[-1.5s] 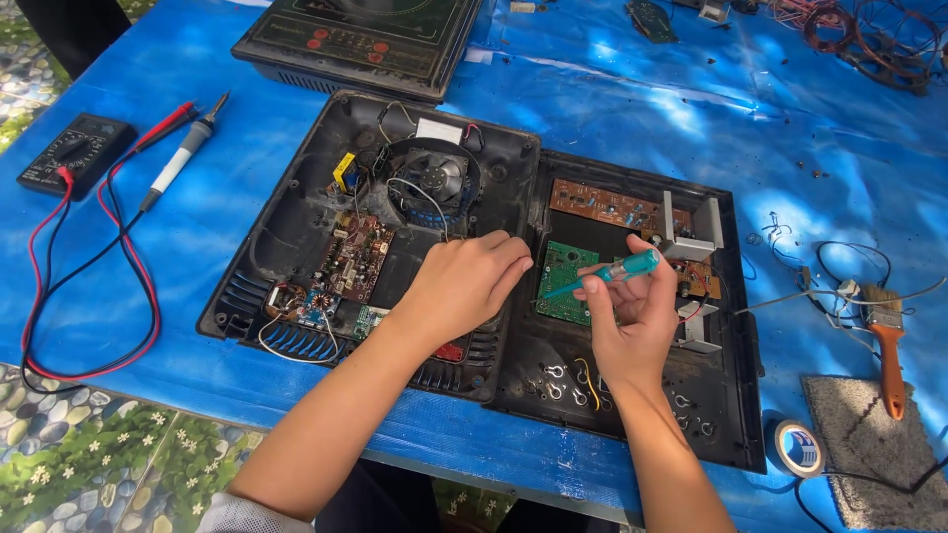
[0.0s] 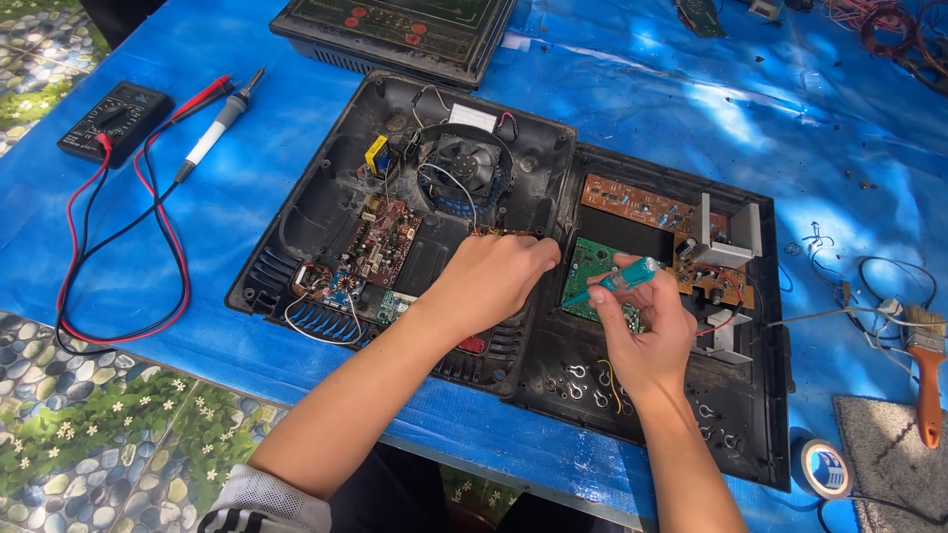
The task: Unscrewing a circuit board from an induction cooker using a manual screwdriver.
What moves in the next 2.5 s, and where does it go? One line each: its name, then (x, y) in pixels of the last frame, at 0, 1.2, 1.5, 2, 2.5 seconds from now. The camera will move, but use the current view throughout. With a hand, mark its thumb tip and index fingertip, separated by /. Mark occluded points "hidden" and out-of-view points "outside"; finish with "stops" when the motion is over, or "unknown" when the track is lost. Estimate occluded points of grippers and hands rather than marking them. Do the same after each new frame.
right hand: (602, 291)/(621, 262) (594, 297)/(599, 272) (590, 298)/(591, 270) (591, 299)/(585, 276) (585, 300)/(581, 278)

